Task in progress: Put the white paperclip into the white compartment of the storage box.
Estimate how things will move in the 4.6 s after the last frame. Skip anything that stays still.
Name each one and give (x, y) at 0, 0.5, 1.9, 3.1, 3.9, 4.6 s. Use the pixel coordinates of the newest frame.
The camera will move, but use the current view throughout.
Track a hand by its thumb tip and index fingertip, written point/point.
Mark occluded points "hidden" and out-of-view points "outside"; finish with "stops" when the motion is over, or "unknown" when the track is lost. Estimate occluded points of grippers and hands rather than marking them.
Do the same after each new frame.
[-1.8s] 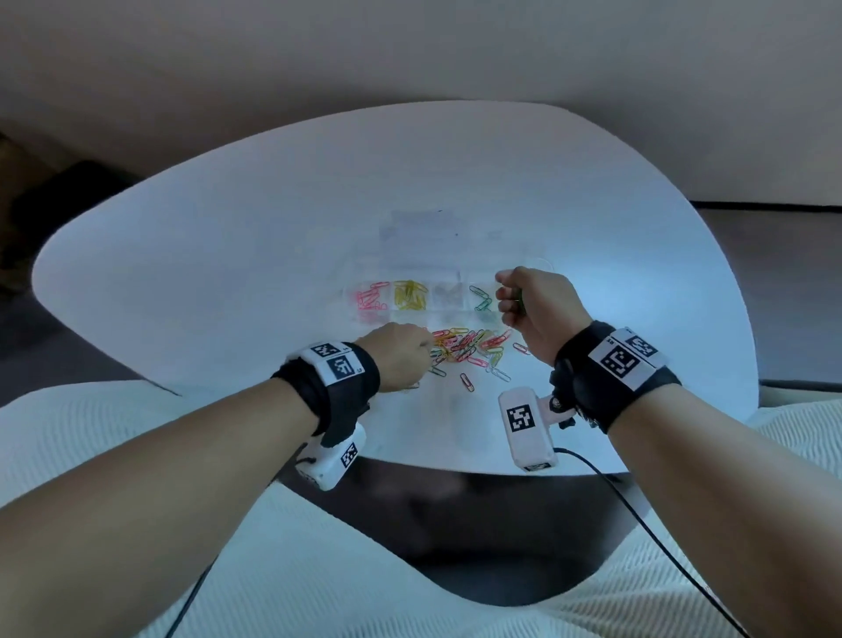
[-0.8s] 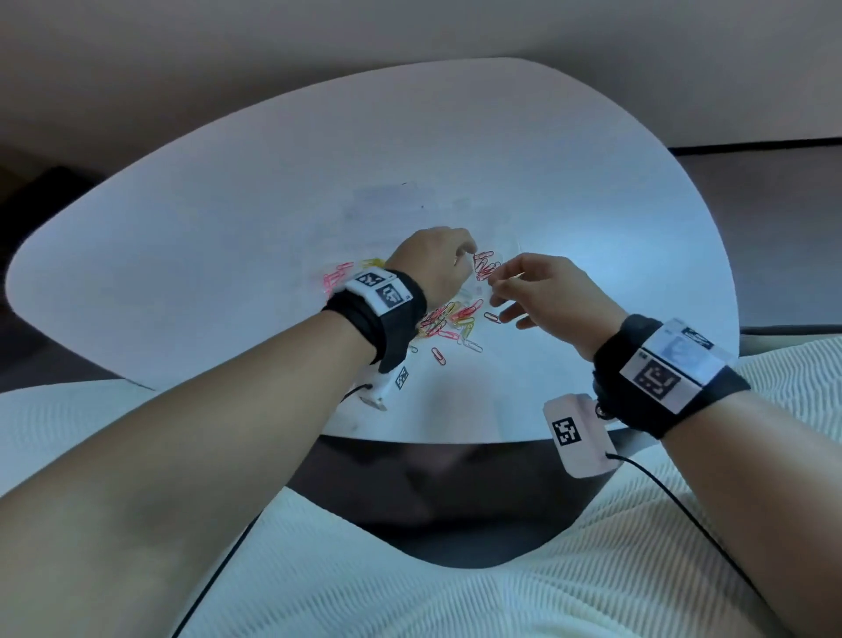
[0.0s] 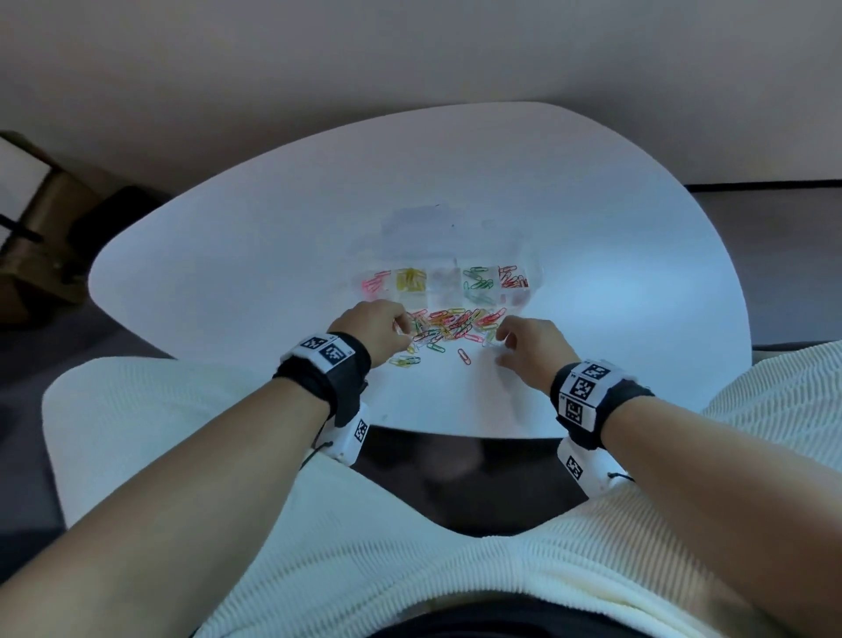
left hand: (409, 335)/(409, 334) (392, 346)/(408, 344) (416, 348)/(420, 350) (409, 331)/(416, 327) (408, 338)/(410, 335) (413, 343)/(399, 350)
right hand: (501, 356)/(500, 339) (504, 348)/(500, 327) (493, 343)/(482, 340) (480, 340)/(487, 355) (436, 336)/(434, 326) (440, 345)/(457, 345)

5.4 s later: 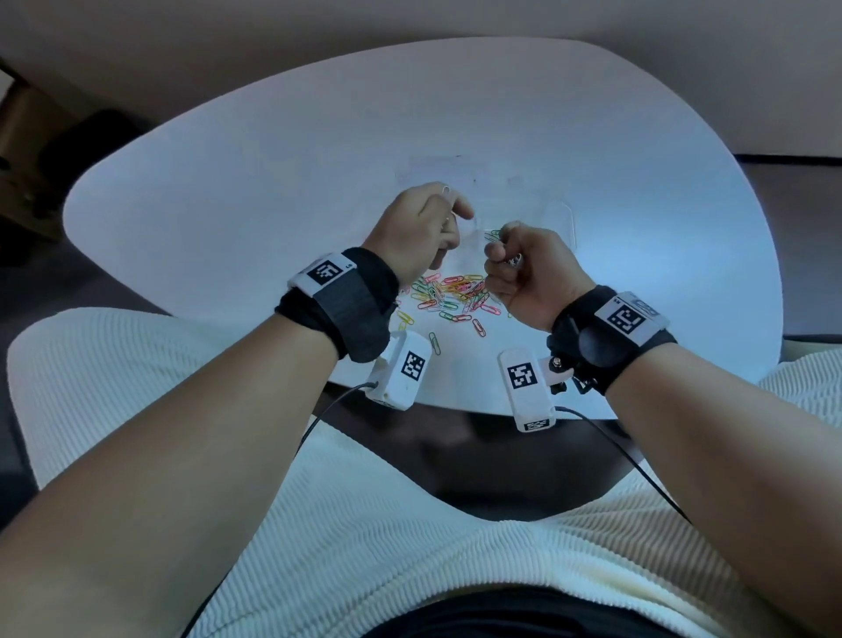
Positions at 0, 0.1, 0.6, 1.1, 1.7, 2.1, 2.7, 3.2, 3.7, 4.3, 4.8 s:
left hand: (435, 204)/(461, 219) (425, 210)/(454, 214) (446, 232)/(447, 241) (470, 211)/(477, 204) (458, 315)/(466, 305) (449, 325)/(460, 323) (460, 323)/(462, 331) (507, 303)/(507, 292) (496, 291)/(498, 292) (514, 294)/(508, 296) (510, 241)/(495, 251)
right hand: (506, 261)/(513, 245) (507, 264)/(493, 242) (481, 172)/(473, 215) (541, 196)/(518, 216) (498, 341)/(486, 331) (492, 341)/(493, 340) (508, 337)/(521, 343) (575, 310)/(570, 287) (534, 301)/(536, 290) (543, 303)/(546, 313) (566, 234)/(589, 246)

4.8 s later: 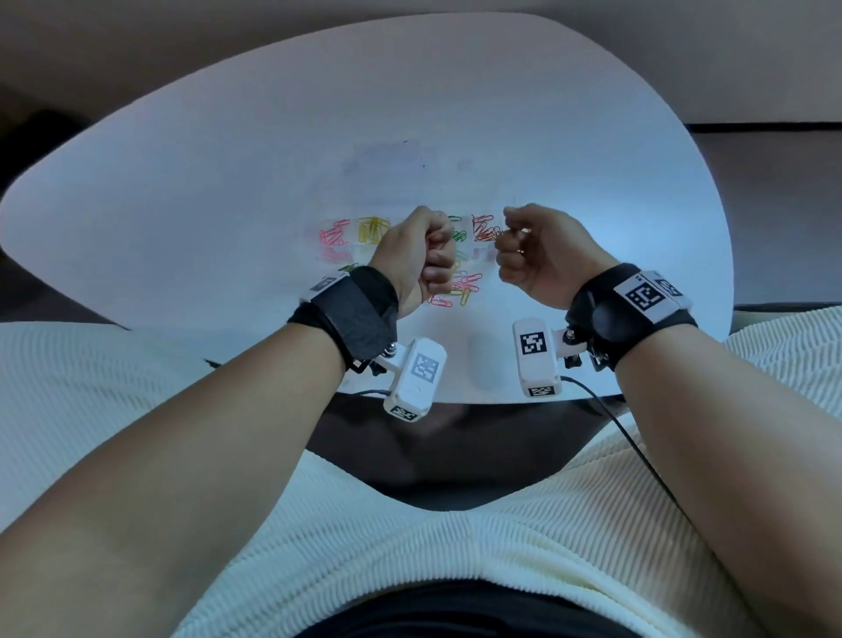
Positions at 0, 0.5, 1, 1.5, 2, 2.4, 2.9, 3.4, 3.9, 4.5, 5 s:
left hand: (445, 229)/(428, 239) (463, 193)/(485, 211) (451, 170)/(477, 204) (494, 185)/(506, 189) (428, 296)/(437, 296) (439, 315)/(443, 309) (431, 325)/(443, 315) (439, 292)/(444, 287) (447, 270)/(447, 271) (449, 276)/(439, 286) (394, 172)/(393, 189)
right hand: (504, 218)/(525, 229) (525, 186)/(512, 203) (528, 155)/(504, 190) (541, 161)/(519, 172) (473, 282)/(464, 272) (477, 291)/(470, 291) (479, 303)/(465, 289) (474, 314)/(472, 296) (472, 319)/(473, 306) (485, 270)/(500, 276) (459, 308)/(471, 309)

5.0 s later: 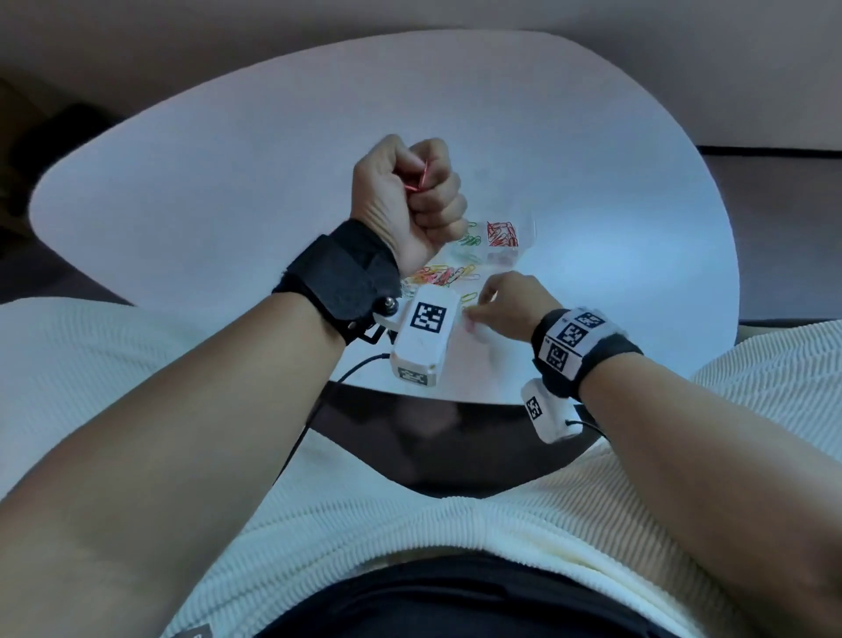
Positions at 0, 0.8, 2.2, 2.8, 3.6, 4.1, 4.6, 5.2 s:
left hand: (426, 172)/(425, 187) (371, 179)/(357, 191) (347, 183)/(356, 195) (348, 272)/(343, 270) (392, 292)/(397, 288) (403, 310)/(419, 300) (409, 288)/(418, 277) (415, 280)/(425, 285)
right hand: (472, 309)/(484, 311) (476, 322)/(495, 327) (375, 176)/(372, 180) (385, 295)/(389, 292) (479, 275)/(485, 287) (463, 285)/(454, 283) (437, 290)/(438, 289) (488, 269)/(482, 272)

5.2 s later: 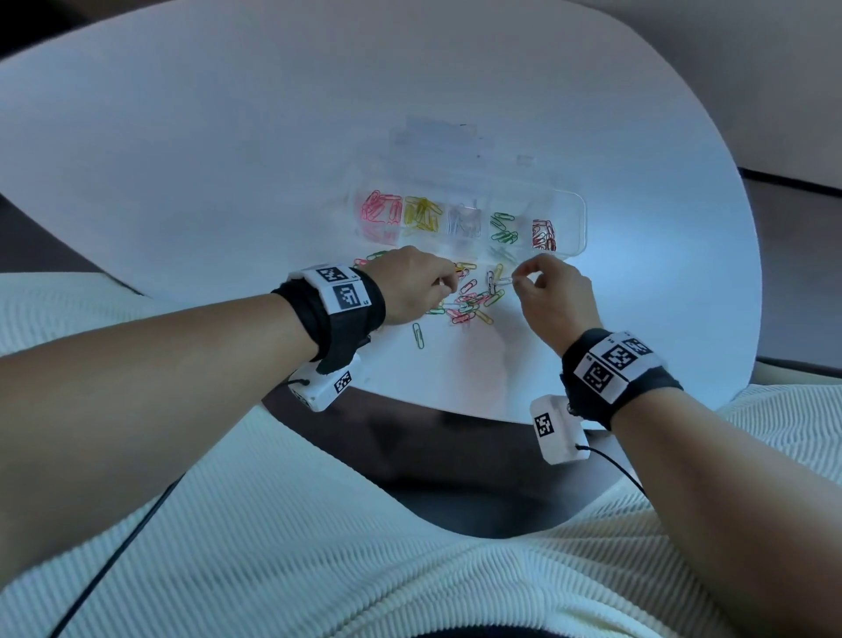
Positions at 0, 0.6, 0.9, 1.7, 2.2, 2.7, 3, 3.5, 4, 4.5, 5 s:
left hand: (444, 281)/(452, 286) (454, 327)/(457, 323) (440, 306)/(453, 298) (429, 260)/(438, 273) (444, 294)/(446, 293) (436, 270)/(438, 264) (438, 279)/(446, 276) (445, 287)/(455, 280) (441, 284)/(453, 274) (452, 286)/(442, 270) (442, 282)/(438, 282)
right hand: (523, 277)/(514, 279) (475, 285)/(470, 287) (504, 277)/(499, 291) (466, 293)/(474, 292) (460, 297)/(460, 286) (456, 306)/(456, 303) (473, 297)/(472, 305) (491, 263)/(503, 283) (494, 272)/(515, 277) (503, 292)/(488, 283) (500, 299)/(491, 297)

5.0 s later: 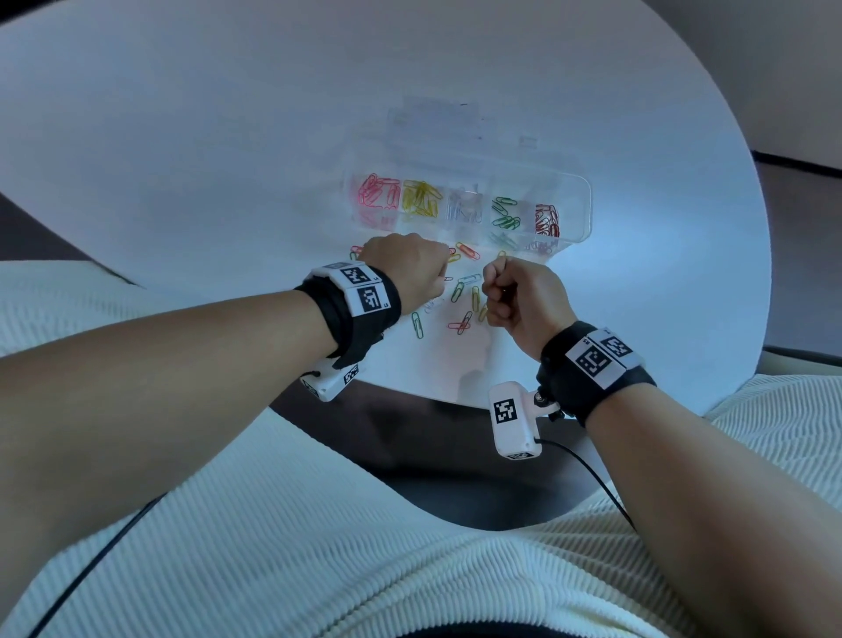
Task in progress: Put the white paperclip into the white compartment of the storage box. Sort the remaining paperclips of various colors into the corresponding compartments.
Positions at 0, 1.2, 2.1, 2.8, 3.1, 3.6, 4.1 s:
left hand: (442, 269)/(438, 270) (453, 195)/(471, 219) (597, 187)/(595, 200) (438, 290)/(450, 292) (472, 280)/(474, 270) (466, 281)/(471, 276) (462, 273)/(470, 269)
right hand: (502, 287)/(492, 286) (534, 244)/(521, 217) (667, 133)/(610, 167) (535, 282)/(510, 267) (530, 310)/(515, 289) (519, 302)/(515, 299) (535, 292)/(538, 310)

